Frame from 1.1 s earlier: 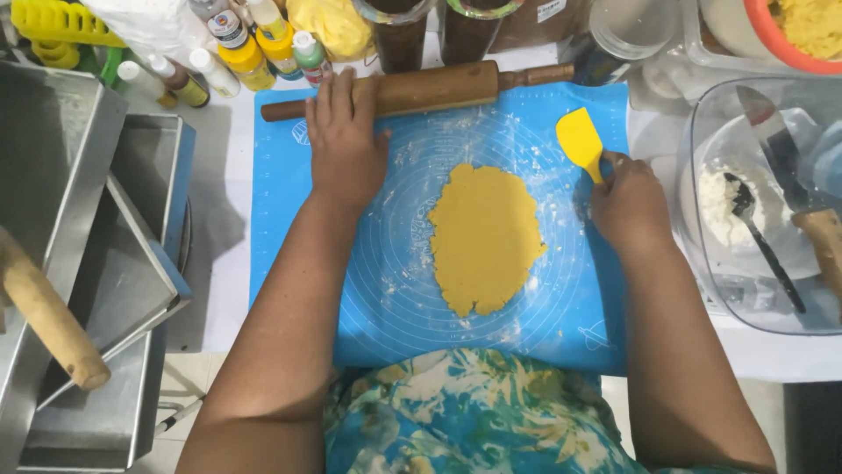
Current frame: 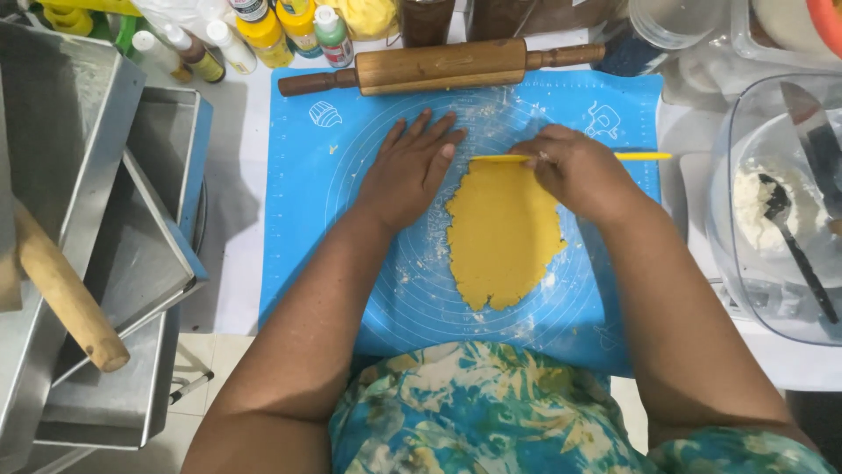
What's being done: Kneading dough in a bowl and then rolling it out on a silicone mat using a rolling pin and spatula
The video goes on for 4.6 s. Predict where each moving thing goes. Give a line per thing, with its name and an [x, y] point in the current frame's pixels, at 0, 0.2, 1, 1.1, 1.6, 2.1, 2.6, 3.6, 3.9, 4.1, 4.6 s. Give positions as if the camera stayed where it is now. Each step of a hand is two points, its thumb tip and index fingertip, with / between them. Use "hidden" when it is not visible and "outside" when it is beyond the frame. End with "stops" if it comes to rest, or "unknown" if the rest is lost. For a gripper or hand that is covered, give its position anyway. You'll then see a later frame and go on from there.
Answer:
yellow silicone spatula: [568, 158] [559, 150] [564, 153] [559, 157] [577, 161] [589, 168] [574, 166] [561, 163] [581, 170] [587, 192] [568, 223]
left hand: [453, 144]/[465, 134] [451, 142]/[469, 133] [453, 145]/[468, 133] [452, 144]/[465, 133] [455, 145]/[467, 132] [486, 122]/[505, 120] stops
right hand: [535, 161]/[513, 151] [519, 151]/[505, 141] [522, 153]/[512, 143] [515, 161]/[505, 151] [535, 156]/[527, 146] [552, 161]/[542, 153] [538, 170]/[526, 162] [522, 165]/[507, 156] [540, 167]/[529, 154] [561, 192]/[542, 159] [553, 227]/[521, 187]

